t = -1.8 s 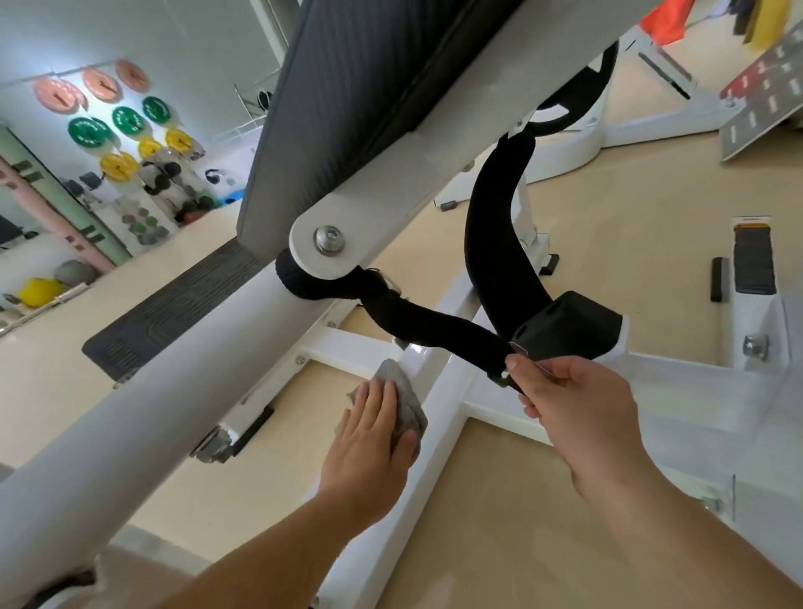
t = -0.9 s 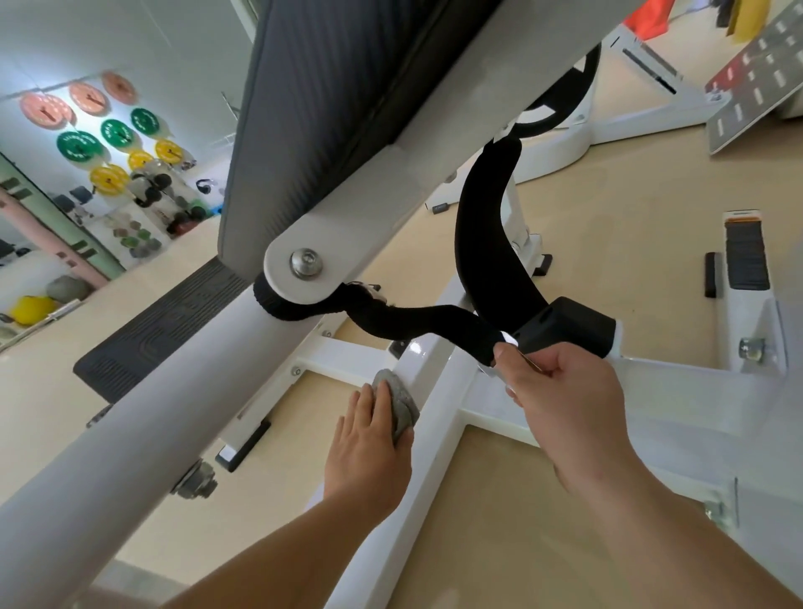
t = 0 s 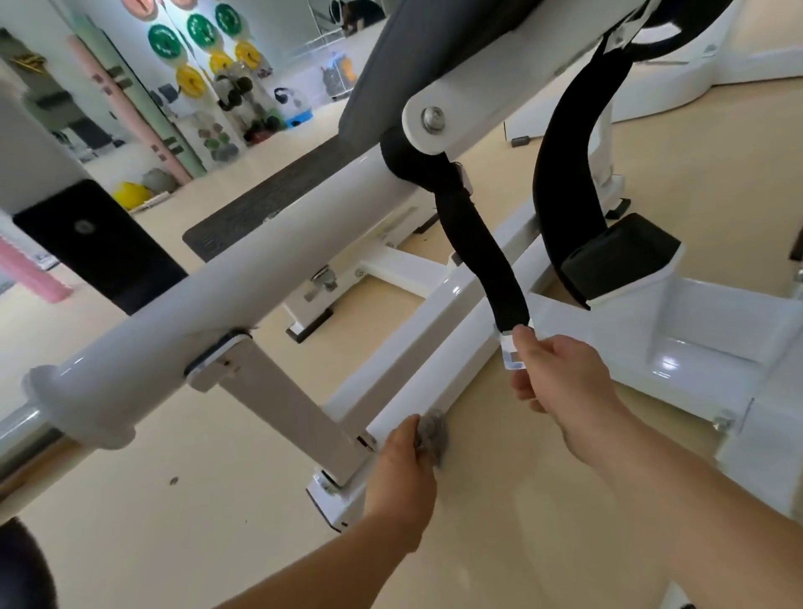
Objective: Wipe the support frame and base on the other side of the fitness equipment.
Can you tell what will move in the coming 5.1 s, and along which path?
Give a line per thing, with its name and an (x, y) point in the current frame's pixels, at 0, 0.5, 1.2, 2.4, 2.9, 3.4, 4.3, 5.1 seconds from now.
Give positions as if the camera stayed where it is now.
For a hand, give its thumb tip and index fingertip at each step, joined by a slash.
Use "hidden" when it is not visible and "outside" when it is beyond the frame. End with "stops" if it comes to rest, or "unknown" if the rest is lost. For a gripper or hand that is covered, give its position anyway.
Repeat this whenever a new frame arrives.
gray cleaning cloth: (430, 437) (428, 399) (452, 370) (494, 319) (495, 314) (557, 325) (547, 317) (580, 350)
black strap with metal buckle: (479, 251) (476, 249) (487, 240) (511, 215) (515, 216) (537, 209) (531, 198) (528, 200)
left hand: (422, 439)/(435, 426) (433, 425)/(406, 389) (457, 390)/(438, 347) (482, 347)/(479, 307) (499, 331)/(480, 307) (590, 350)/(580, 310) (559, 328)/(550, 297) (581, 371)/(592, 376)
right hand: (518, 329)/(512, 367) (512, 314)/(509, 347) (541, 292)/(548, 324) (588, 256)/(597, 285) (587, 259)/(600, 292) (623, 248)/(636, 273) (619, 238)/(644, 259) (616, 243)/(640, 265)

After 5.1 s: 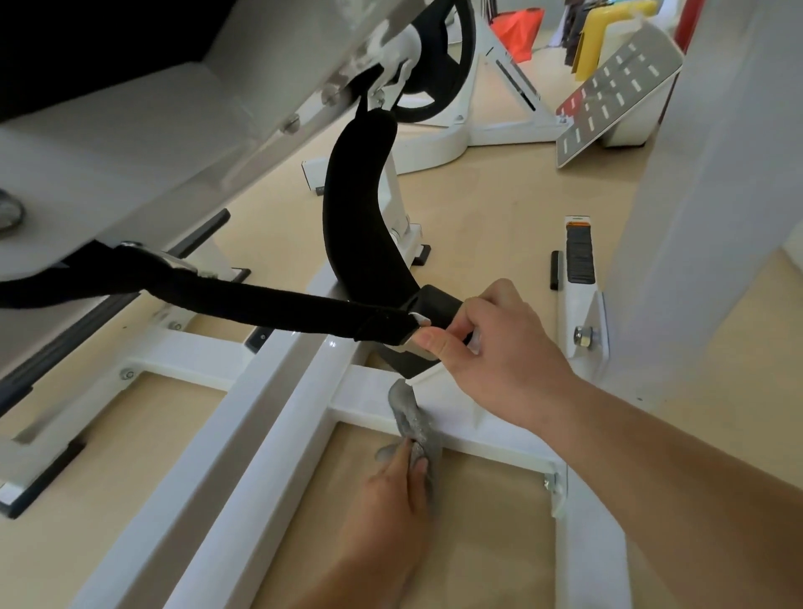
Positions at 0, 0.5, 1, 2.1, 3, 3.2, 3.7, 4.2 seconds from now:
gray cleaning cloth: (413, 433) (465, 486) (436, 393) (530, 380) (612, 539) (609, 597) outside outside
black strap with metal buckle: (279, 310) (226, 419) stops
left hand: (418, 461)/(431, 462) (462, 488)/(488, 507) (439, 388)/(421, 392) (551, 367)/(554, 370) (661, 598)/(612, 502) outside/(570, 527) outside/(605, 583) outside
right hand: (417, 328)/(446, 345) (427, 406)/(423, 415) (549, 432)/(521, 364) (700, 417)/(680, 382) (671, 541)/(652, 528) (655, 536)/(636, 533) (626, 555)/(605, 481) (620, 559)/(613, 489)

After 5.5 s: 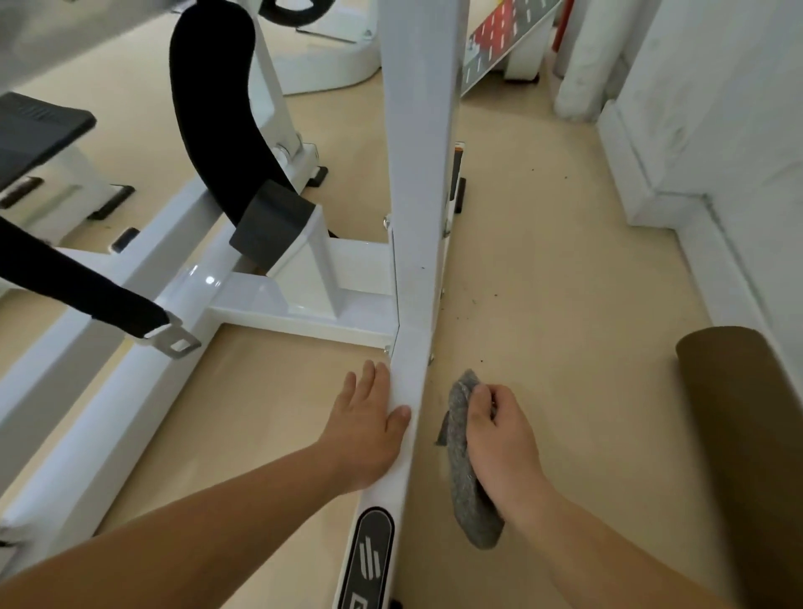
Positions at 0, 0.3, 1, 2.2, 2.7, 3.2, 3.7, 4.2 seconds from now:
gray cleaning cloth: (464, 458) (423, 441) (424, 484) outside (405, 437) (471, 328) (463, 122) (430, 97)
left hand: (403, 402)/(378, 362) (402, 402)/(387, 359) (358, 431)/(362, 397) (349, 511)/(355, 471) (377, 400)/(373, 365) (404, 205)/(402, 217) (419, 110)/(455, 101) outside
right hand: (480, 382)/(463, 404) (422, 378)/(418, 370) (425, 378)/(434, 367) outside/(397, 564) (391, 447)/(420, 414) (497, 264)/(491, 258) (465, 114)/(475, 80) outside

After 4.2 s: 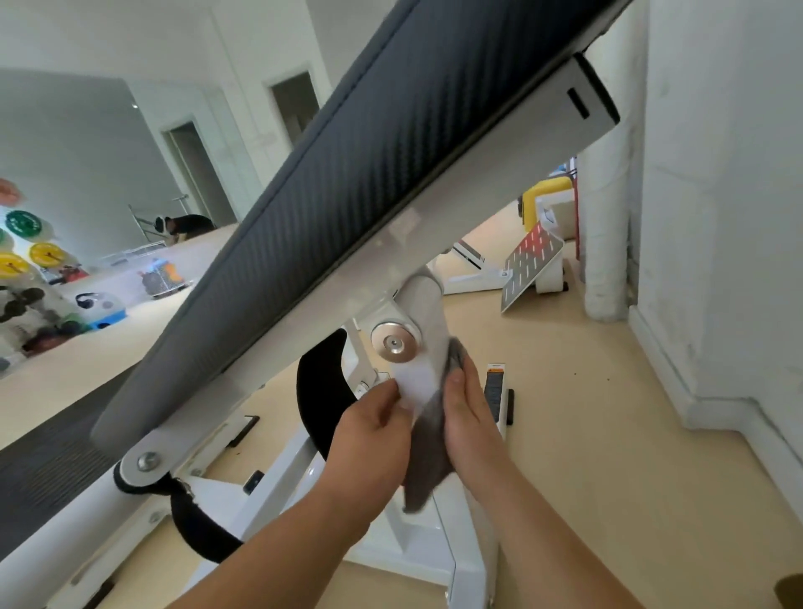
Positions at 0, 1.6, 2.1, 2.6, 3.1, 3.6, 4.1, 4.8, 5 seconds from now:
gray cleaning cloth: (432, 433) (454, 545) (486, 543) (483, 554) (479, 564) outside (445, 419) (469, 559) (486, 598)
left hand: (399, 400)/(426, 406) (423, 454)/(428, 424) (456, 490)/(407, 453) (454, 511)/(423, 462) (447, 505)/(407, 448) (449, 550)/(416, 474) (431, 479)/(411, 427) (402, 483)/(407, 461) (434, 505)/(439, 513)
right hand: (453, 366)/(452, 337) (479, 504)/(472, 471) (491, 523)/(489, 502) (476, 549)/(503, 517) (472, 552)/(501, 526) (476, 600)/outside (428, 418)/(453, 370) (470, 500)/(472, 479) (485, 537)/(479, 535)

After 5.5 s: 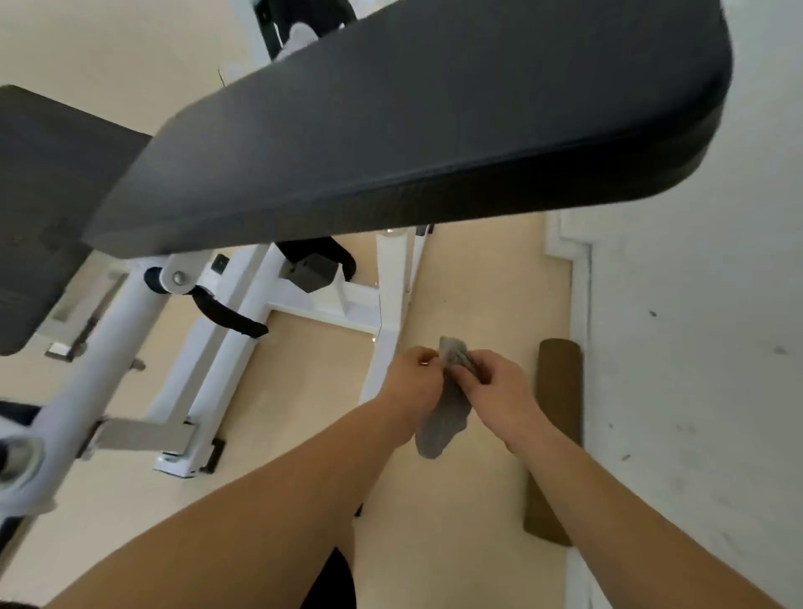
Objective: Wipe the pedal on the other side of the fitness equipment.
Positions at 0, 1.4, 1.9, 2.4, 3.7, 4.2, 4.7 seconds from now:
gray cleaning cloth: (445, 399) hidden hidden hidden outside outside outside

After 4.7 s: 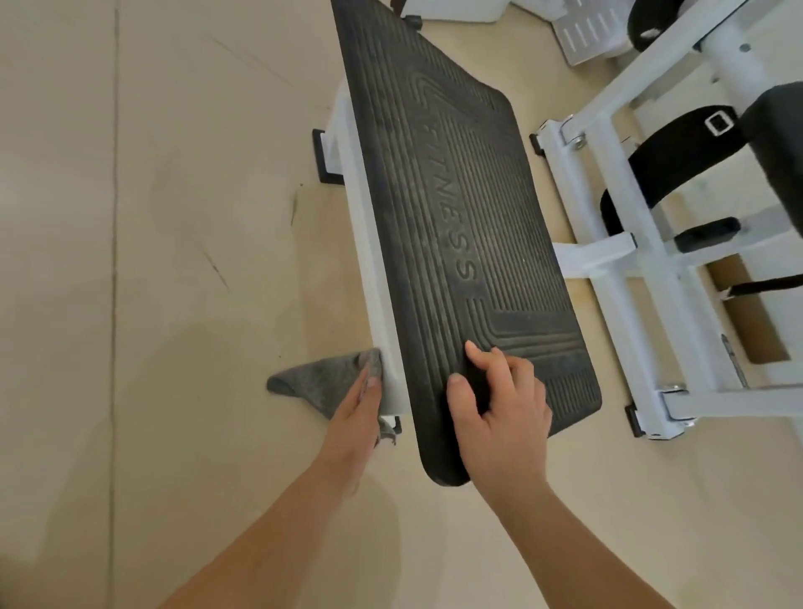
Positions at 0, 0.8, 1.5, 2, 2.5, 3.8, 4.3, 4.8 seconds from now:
gray cleaning cloth: (339, 387) (353, 385) (364, 375) (359, 359) (367, 340) (358, 374) (357, 374) (359, 386)
left hand: (377, 371)/(381, 359) (398, 361)/(373, 350) (378, 358)/(357, 356) (399, 342)/(375, 332) (408, 371)/(382, 344) (386, 367)/(363, 355) (386, 359)/(368, 350) (388, 375)/(361, 365)
right hand: (458, 379)/(462, 351) (462, 348)/(462, 355) (459, 350)/(462, 357) (457, 347)/(473, 322) stops

